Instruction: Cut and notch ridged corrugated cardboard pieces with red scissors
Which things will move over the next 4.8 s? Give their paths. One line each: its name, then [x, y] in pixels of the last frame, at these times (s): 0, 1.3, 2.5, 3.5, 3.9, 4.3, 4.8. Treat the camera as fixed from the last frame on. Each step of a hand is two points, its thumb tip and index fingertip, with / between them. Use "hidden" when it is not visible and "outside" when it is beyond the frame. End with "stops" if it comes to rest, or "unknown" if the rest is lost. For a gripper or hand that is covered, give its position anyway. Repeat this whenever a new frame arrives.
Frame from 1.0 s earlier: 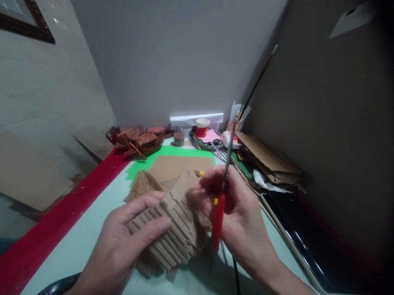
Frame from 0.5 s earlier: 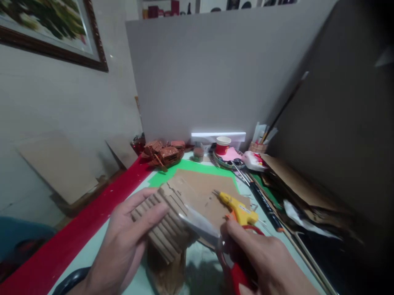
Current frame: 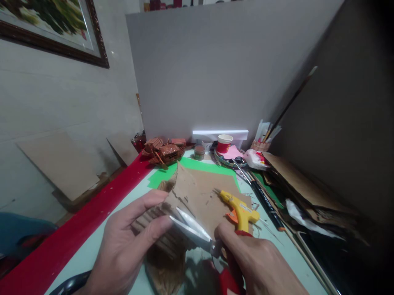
red-handled scissors: [217, 249] [242, 238] [226, 237] [266, 224] [225, 236] [263, 211] [250, 232]
ridged corrugated cardboard piece: [179, 211] [189, 230] [193, 233] [203, 237] [196, 239] [206, 244] [183, 210]
left hand: [177, 208]/[172, 201] [188, 226]/[188, 226] [205, 243]/[209, 245] [197, 232]/[199, 220] [200, 242]/[212, 241] [203, 243]/[199, 256] [168, 203]/[163, 193]
right hand: [229, 280]/[232, 266] [209, 234]/[222, 223] [210, 241]/[216, 225] [228, 216]/[244, 209] [205, 244]/[213, 225] [225, 207]/[240, 199] [216, 220]/[224, 216]

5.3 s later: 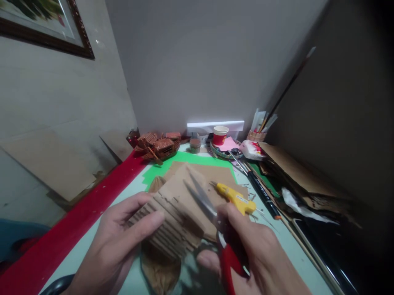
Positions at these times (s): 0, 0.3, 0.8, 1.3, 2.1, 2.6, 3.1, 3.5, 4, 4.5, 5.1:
red-handled scissors: [224, 234] [217, 233] [216, 239] [212, 243] [203, 243] [205, 251] [246, 245] [212, 224] [229, 235] [228, 238] [251, 218]
ridged corrugated cardboard piece: [179, 210] [179, 198] [184, 196] [187, 206] [183, 217] [178, 224] [186, 224] [189, 230] [193, 244] [194, 251] [201, 250]
left hand: [169, 208]/[169, 200] [169, 195]/[167, 187] [167, 209]/[163, 211] [169, 221]/[172, 214] [172, 221]/[175, 211] [176, 222]/[183, 208] [176, 226]/[179, 212] [183, 233]/[182, 217] [190, 244]/[190, 235] [185, 237]/[190, 244] [178, 235]/[176, 251]
right hand: [205, 248]/[217, 243] [211, 248]/[221, 248] [214, 250]/[221, 252] [218, 254]/[214, 242] [201, 260]/[207, 245] outside/[206, 255] [235, 250]/[232, 259] [191, 243]/[198, 208] [196, 235]/[206, 207] [201, 244]/[204, 214] [216, 219]/[225, 195]

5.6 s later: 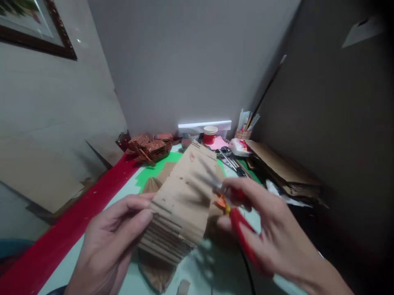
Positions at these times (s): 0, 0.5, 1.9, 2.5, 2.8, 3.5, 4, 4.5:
red-handled scissors: [231, 205] [208, 227] [202, 234] [207, 240] [239, 216] [205, 218] [214, 221] [203, 224]
ridged corrugated cardboard piece: [181, 203] [173, 191] [186, 203] [178, 233] [186, 234] stops
left hand: [155, 207]/[151, 207] [142, 201]/[137, 202] [162, 216]/[160, 219] [163, 211]/[161, 215] [168, 218]/[167, 227] [178, 222]/[178, 225] [176, 225]/[178, 229] [178, 226]/[178, 228]
right hand: [226, 209]/[223, 193] [217, 232]/[206, 221] [198, 248]/[206, 238] [182, 277]/[205, 238] [232, 208]/[218, 219] [204, 240]/[199, 200] [198, 224]/[199, 203] [204, 243]/[196, 205]

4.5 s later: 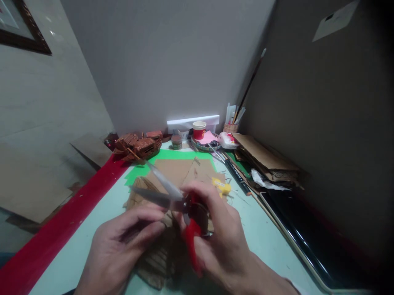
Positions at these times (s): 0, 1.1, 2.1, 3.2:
red-handled scissors: [188, 213] [246, 164] [208, 199] [230, 174]
ridged corrugated cardboard piece: [172, 225] [175, 214] [176, 216] [180, 212]
left hand: [164, 218]/[164, 220] [153, 207]/[148, 206] [162, 215]/[155, 217] [158, 212]/[147, 217]
right hand: [191, 231]/[179, 196] [227, 164]/[238, 152] [198, 216]/[195, 184] [214, 176]/[222, 162]

